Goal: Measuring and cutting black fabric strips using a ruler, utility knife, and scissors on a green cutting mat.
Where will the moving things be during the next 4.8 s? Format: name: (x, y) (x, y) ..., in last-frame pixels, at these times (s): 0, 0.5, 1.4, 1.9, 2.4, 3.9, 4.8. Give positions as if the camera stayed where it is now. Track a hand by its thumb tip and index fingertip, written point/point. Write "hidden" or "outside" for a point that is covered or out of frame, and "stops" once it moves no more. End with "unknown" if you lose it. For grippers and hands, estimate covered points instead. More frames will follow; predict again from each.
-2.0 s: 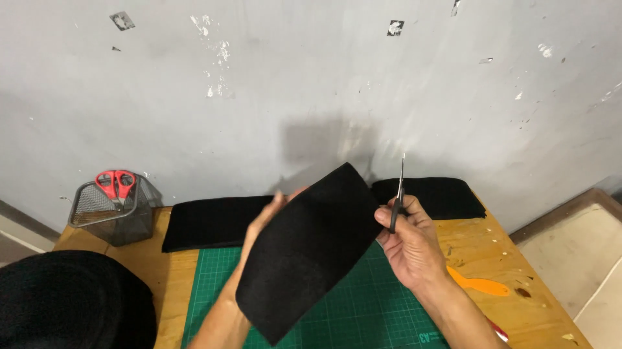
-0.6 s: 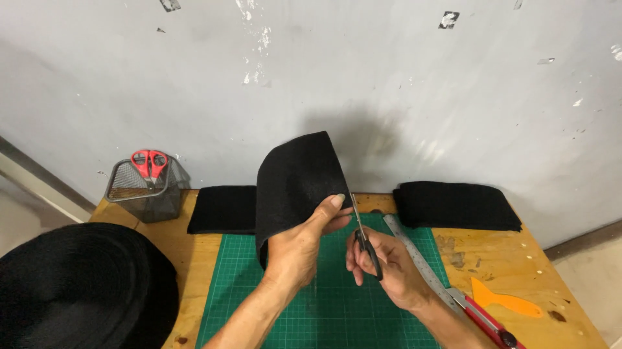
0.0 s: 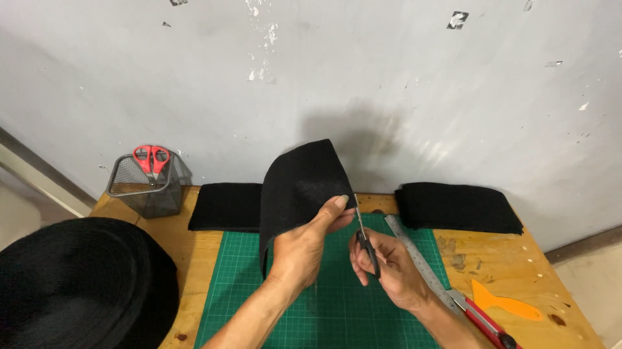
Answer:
black fabric strip: (299, 192) (303, 193) (309, 194) (312, 196) (330, 204) (326, 203) (322, 199)
black-handled scissors: (363, 238) (366, 239) (368, 239) (374, 235) (379, 235) (382, 235) (372, 238)
left hand: (345, 201)/(345, 201) (346, 202)/(346, 202) (353, 205)/(351, 209) (356, 208)/(352, 209) (369, 221)/(369, 231) (367, 220)/(364, 232) (362, 219)/(358, 225)
right hand: (358, 254)/(361, 266) (365, 253)/(355, 268) (364, 246)/(368, 267) (372, 248)/(362, 262) (377, 248)/(365, 262) (381, 247)/(373, 266) (369, 247)/(371, 270)

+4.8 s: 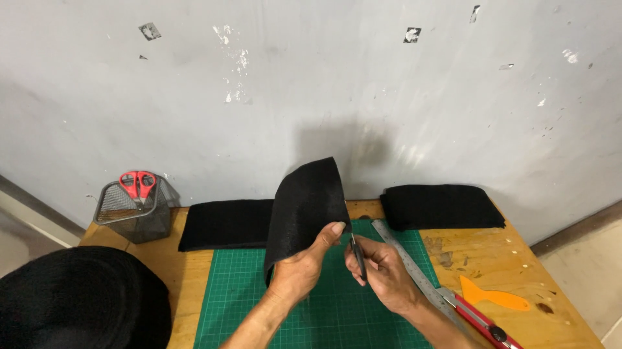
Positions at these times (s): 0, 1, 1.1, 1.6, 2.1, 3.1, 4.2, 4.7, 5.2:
black fabric strip: (302, 209) (317, 222) (318, 222) (321, 226) (324, 231) (326, 232) (304, 215) (299, 210) (296, 209)
black-handled scissors: (354, 243) (364, 240) (365, 240) (366, 238) (372, 233) (388, 221) (371, 237) (352, 252) (352, 253)
left hand: (341, 225)/(339, 232) (354, 238)/(362, 253) (354, 239)/(361, 246) (359, 242)/(366, 259) (361, 250)/(368, 258) (361, 251)/(357, 252) (341, 230)/(341, 233) (337, 223)/(336, 230) (335, 223)/(333, 222)
right hand: (351, 252)/(355, 274) (361, 244)/(369, 269) (358, 248)/(366, 270) (357, 247)/(365, 266) (363, 244)/(364, 263) (382, 231)/(378, 251) (368, 248)/(363, 263) (353, 259)/(358, 281) (351, 263)/(358, 282)

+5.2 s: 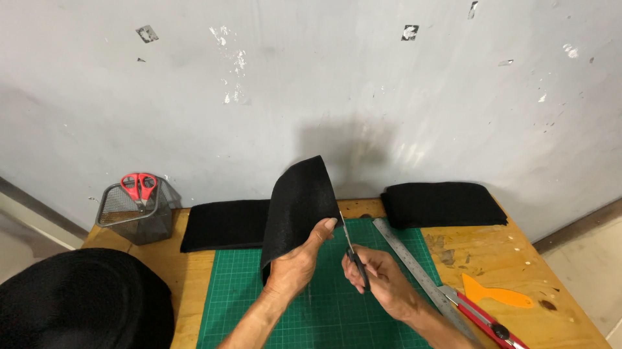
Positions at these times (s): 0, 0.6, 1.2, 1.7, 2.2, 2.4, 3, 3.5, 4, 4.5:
left hand: (334, 222)/(333, 221) (335, 222)/(335, 227) (333, 219)/(334, 229) (335, 222)/(334, 222) (336, 225)/(335, 222) (336, 223)/(335, 223) (334, 223)/(336, 226) (337, 225)/(337, 226) (337, 223)/(337, 229) (339, 224)/(339, 236)

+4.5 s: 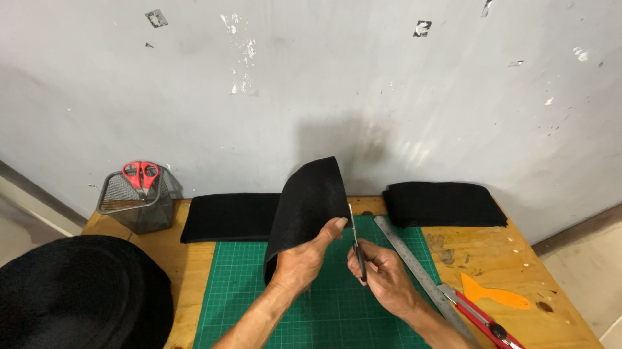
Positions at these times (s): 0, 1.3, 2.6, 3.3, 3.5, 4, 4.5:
black fabric strip: (303, 207) (304, 206) (327, 224) (309, 209) (312, 211) (290, 196) (282, 191)
black-handled scissors: (358, 244) (358, 244) (382, 225) (397, 224) (391, 228) (388, 228) (363, 252)
left hand: (344, 219)/(343, 231) (345, 221)/(344, 227) (365, 245)/(363, 250) (315, 208)/(308, 193) (330, 221)/(316, 202) (308, 205)/(298, 196) (302, 205)/(293, 194)
right hand: (353, 256)/(354, 274) (357, 255)/(357, 273) (375, 238)/(375, 255) (376, 240)/(394, 222) (371, 243)/(394, 228) (374, 239)/(377, 236) (378, 260)/(365, 271)

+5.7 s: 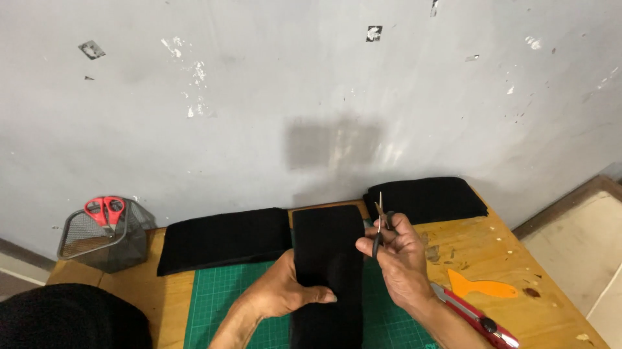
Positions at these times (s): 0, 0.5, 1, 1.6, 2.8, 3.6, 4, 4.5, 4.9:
black fabric strip: (328, 278) (327, 289) (307, 270) (289, 226) (284, 223) (286, 226) (290, 231) (298, 236) (302, 239)
black-handled scissors: (380, 225) (393, 214) (388, 223) (361, 244) (344, 261) (344, 258) (345, 257) (352, 255) (354, 254)
left hand: (334, 297)/(324, 280) (333, 296)/(340, 264) (371, 305)/(360, 251) (322, 233)/(321, 241) (324, 236)/(317, 233) (330, 238)/(326, 237) (306, 251)/(326, 246) (339, 249)/(338, 256) (340, 254)/(342, 258)
right hand: (360, 241)/(377, 226) (373, 229)/(391, 216) (367, 235)/(382, 227) (348, 255)/(351, 265) (340, 274)/(340, 288) (339, 271)/(343, 286) (342, 266)/(348, 284) (349, 263)/(353, 283) (348, 261)/(356, 281)

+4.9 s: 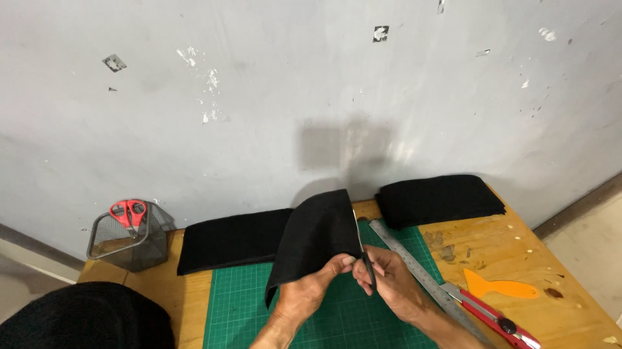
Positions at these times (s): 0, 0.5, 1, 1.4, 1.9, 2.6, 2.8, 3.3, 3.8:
black fabric strip: (311, 239) (316, 243) (319, 245) (320, 247) (321, 247) (323, 250) (332, 242) (331, 244) (311, 239)
black-handled scissors: (363, 254) (366, 250) (368, 248) (371, 242) (376, 235) (386, 227) (393, 226) (414, 237) (389, 252)
left hand: (349, 253)/(351, 258) (350, 259)/(354, 260) (353, 263)/(355, 263) (358, 268)/(357, 267) (358, 269)/(356, 266) (361, 276)/(359, 271) (339, 264)/(321, 229) (277, 235)/(268, 226) (255, 209)/(252, 202)
right hand: (357, 261)/(365, 281) (357, 257)/(363, 278) (359, 260)/(363, 274) (363, 253)/(367, 268) (374, 244)/(380, 264) (376, 239)/(382, 258) (377, 242)/(394, 241) (399, 247)/(411, 241) (374, 264)/(386, 261)

